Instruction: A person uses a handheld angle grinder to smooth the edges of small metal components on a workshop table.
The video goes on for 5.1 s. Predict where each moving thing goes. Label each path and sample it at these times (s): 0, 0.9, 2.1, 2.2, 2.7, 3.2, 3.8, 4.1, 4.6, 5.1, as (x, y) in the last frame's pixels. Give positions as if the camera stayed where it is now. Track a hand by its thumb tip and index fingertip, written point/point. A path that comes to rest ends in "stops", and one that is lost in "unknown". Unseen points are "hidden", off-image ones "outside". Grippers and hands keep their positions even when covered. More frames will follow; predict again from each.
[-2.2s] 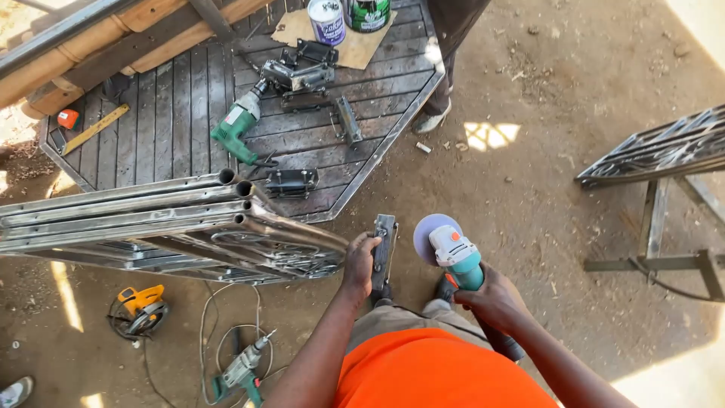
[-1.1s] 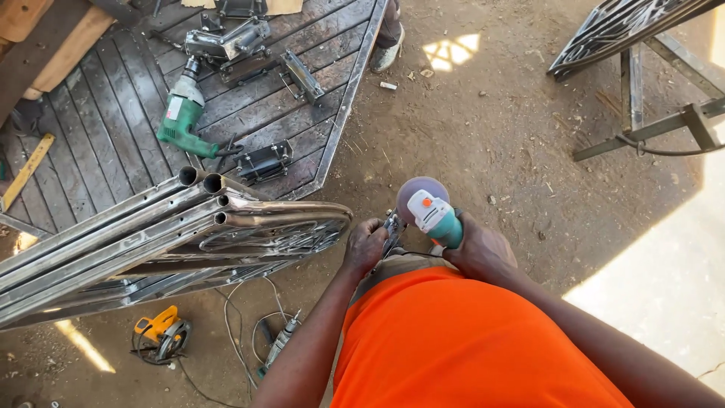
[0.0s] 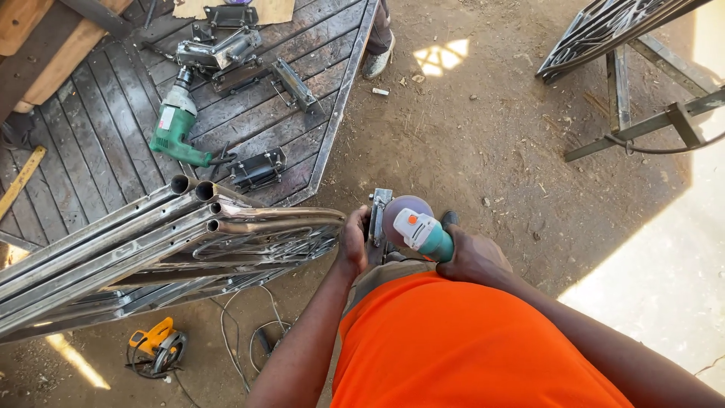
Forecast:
teal and white angle grinder: (421, 233) (417, 230) (422, 233) (419, 232) (420, 223) (424, 218) (422, 216) (420, 214) (420, 215) (421, 222)
steel bracket with bolts: (378, 218) (374, 213) (355, 202) (355, 200) (363, 202) (368, 203) (369, 202) (369, 202) (367, 199) (357, 191)
left hand: (371, 206)/(383, 212) (359, 187)/(381, 199) (359, 195)/(352, 199) (360, 194)/(354, 198) (371, 196)/(367, 199) (373, 194)/(371, 199) (375, 191)/(372, 195) (373, 191)/(370, 196) (370, 189)/(367, 191) (356, 185)/(353, 191)
right hand: (436, 270)/(445, 243) (431, 269)/(441, 241) (435, 273)/(446, 243) (432, 272)/(444, 242) (430, 264)/(442, 236) (430, 258)/(446, 231) (432, 255)/(444, 228) (431, 253)/(443, 223) (431, 253)/(444, 227) (432, 260)/(444, 234)

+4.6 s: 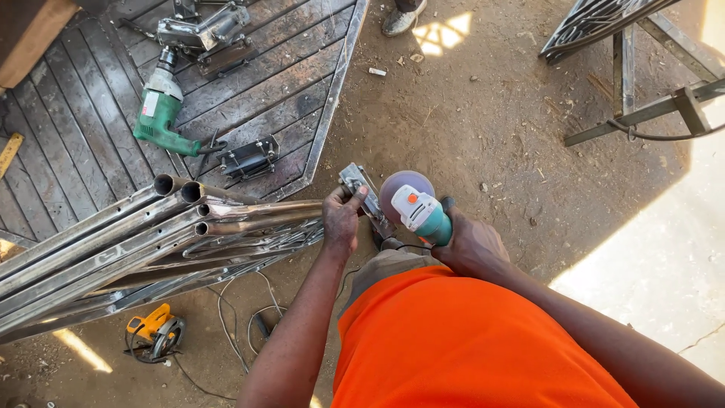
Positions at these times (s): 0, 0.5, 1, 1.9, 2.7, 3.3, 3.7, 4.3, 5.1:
teal and white angle grinder: (419, 212) (420, 219) (433, 213) (426, 218) (416, 211) (422, 211) (431, 186) (422, 191) (429, 190)
steel bracket with bolts: (364, 194) (354, 184) (346, 186) (354, 181) (360, 188) (371, 199) (378, 221) (378, 237) (371, 224)
left hand: (367, 183)/(364, 185) (353, 177)/(350, 184) (334, 177)/(331, 182) (349, 175)/(346, 178) (332, 160)/(361, 158) (341, 167)/(365, 161) (369, 183)/(386, 189) (385, 203)/(396, 211) (370, 187)/(381, 197)
right hand: (430, 252)/(443, 223) (431, 259)/(443, 230) (441, 254)/(454, 230) (432, 260)/(447, 232) (428, 254)/(434, 230) (433, 255)/(440, 221) (438, 230)/(448, 204) (433, 231)/(442, 204) (440, 235)/(445, 207)

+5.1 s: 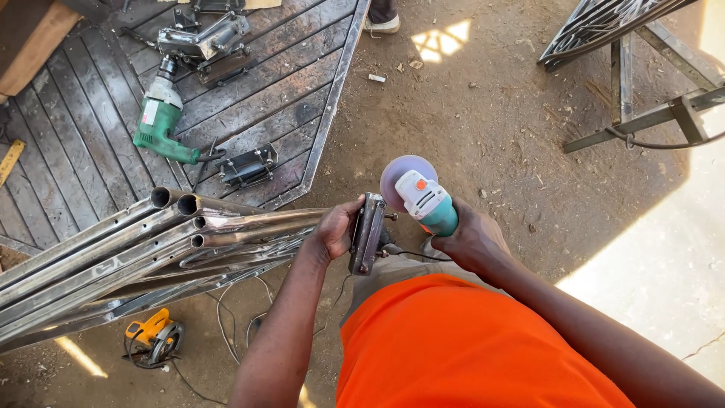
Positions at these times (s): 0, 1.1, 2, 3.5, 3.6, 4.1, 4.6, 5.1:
teal and white angle grinder: (425, 201) (400, 199) (403, 202) (425, 192) (424, 191) (427, 212) (422, 231) (413, 227)
steel bracket with bolts: (367, 233) (366, 162) (362, 159) (357, 176) (365, 175) (351, 167) (345, 161) (354, 162)
left hand: (367, 196)/(377, 207) (357, 175)/(371, 169) (342, 167)/(350, 157) (333, 161)/(346, 154) (340, 159)/(354, 154) (324, 155)/(337, 149) (316, 152)/(328, 145) (323, 157)/(333, 147)
right hand: (435, 246)/(440, 218) (404, 249)/(406, 232) (410, 254)/(410, 238) (436, 234)/(443, 209) (434, 231)/(442, 208) (436, 255)/(441, 225) (436, 272)/(439, 242) (432, 269)/(428, 238)

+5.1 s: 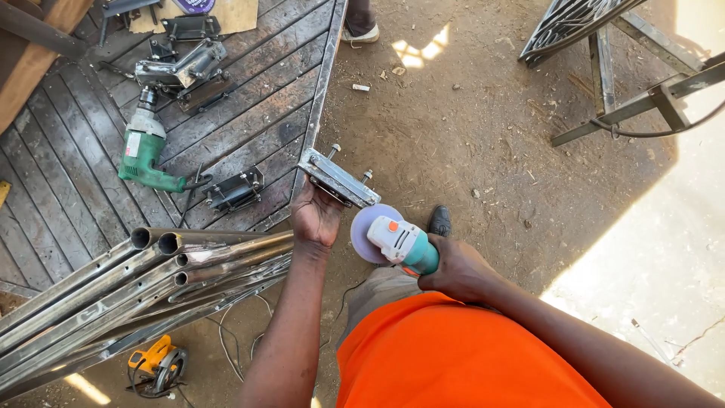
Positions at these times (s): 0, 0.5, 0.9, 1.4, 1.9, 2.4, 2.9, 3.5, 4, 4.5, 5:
teal and white angle grinder: (401, 243) (400, 238) (397, 234) (397, 237) (412, 241) (419, 231) (448, 211) (488, 192) (472, 189) (432, 183) (424, 168)
steel bracket with bolts: (339, 180) (343, 181) (347, 183) (351, 189) (345, 189) (353, 190) (372, 187) (400, 205) (366, 215) (225, 89) (225, 89)
left hand: (308, 177)/(316, 167) (310, 181)/(317, 167) (315, 188)/(323, 175) (324, 197)/(332, 185) (323, 192)/(332, 180) (341, 197)/(351, 188) (369, 194)/(379, 185) (399, 188)/(408, 182) (364, 194)/(357, 209) (233, 162)/(230, 159) (255, 174)/(229, 167)
right hand: (423, 284)/(417, 252) (426, 285)/(418, 263) (415, 289)/(413, 266) (412, 290)/(411, 269) (436, 291)/(430, 270) (442, 283)/(437, 261) (470, 265)/(464, 247) (509, 244)/(502, 223) (491, 240)/(488, 222) (442, 226)/(446, 206) (432, 213)/(439, 195)

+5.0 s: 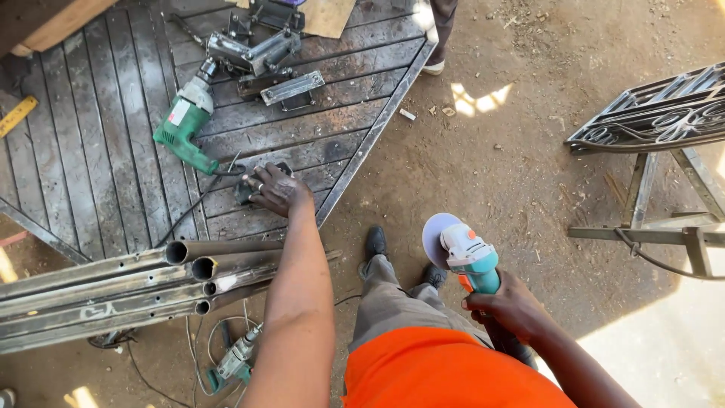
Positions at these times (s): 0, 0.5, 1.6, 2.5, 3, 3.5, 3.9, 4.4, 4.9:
teal and white angle grinder: (469, 254) (486, 246) (508, 280) (499, 288) (509, 300) (486, 308) (445, 298) (436, 290) (429, 308)
steel bracket with bolts: (263, 181) (287, 163) (419, 259) (442, 281) (456, 286) (437, 303) (406, 315) (393, 304) (394, 279)
left hand: (289, 180)/(266, 165) (235, 171)/(261, 150) (420, 257)/(424, 239) (441, 291)/(446, 277) (455, 291)/(460, 284) (438, 307)/(440, 301) (404, 315)/(407, 310) (392, 295)/(396, 292) (368, 255)/(385, 271)
right hand: (463, 304)/(474, 286) (478, 301)/(484, 288) (505, 330)/(518, 308) (506, 334)/(516, 308) (512, 344)/(521, 324) (489, 351)/(498, 330) (449, 335)/(461, 314) (440, 328)/(455, 309) (434, 347)/(448, 324)

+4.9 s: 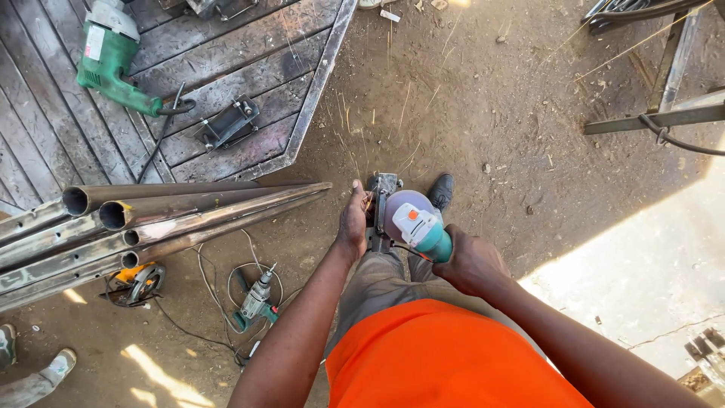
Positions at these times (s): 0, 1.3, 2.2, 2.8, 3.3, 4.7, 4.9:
teal and white angle grinder: (420, 229) (432, 222) (432, 224) (433, 234) (445, 228) (437, 229) (441, 234)
steel bracket with bolts: (383, 204) (387, 207) (396, 203) (381, 186) (374, 188) stops
left hand: (349, 182)/(371, 196) (363, 168)/(388, 191) (382, 170)/(384, 180) (385, 174)/(380, 184) (359, 184)/(356, 189) (373, 182)/(370, 189) (367, 181)/(364, 190)
right hand: (428, 268)/(444, 243) (440, 263)/(456, 237) (441, 265)/(459, 239) (443, 276)/(459, 248) (454, 271)/(469, 244) (444, 270)/(462, 245) (449, 276)/(465, 249)

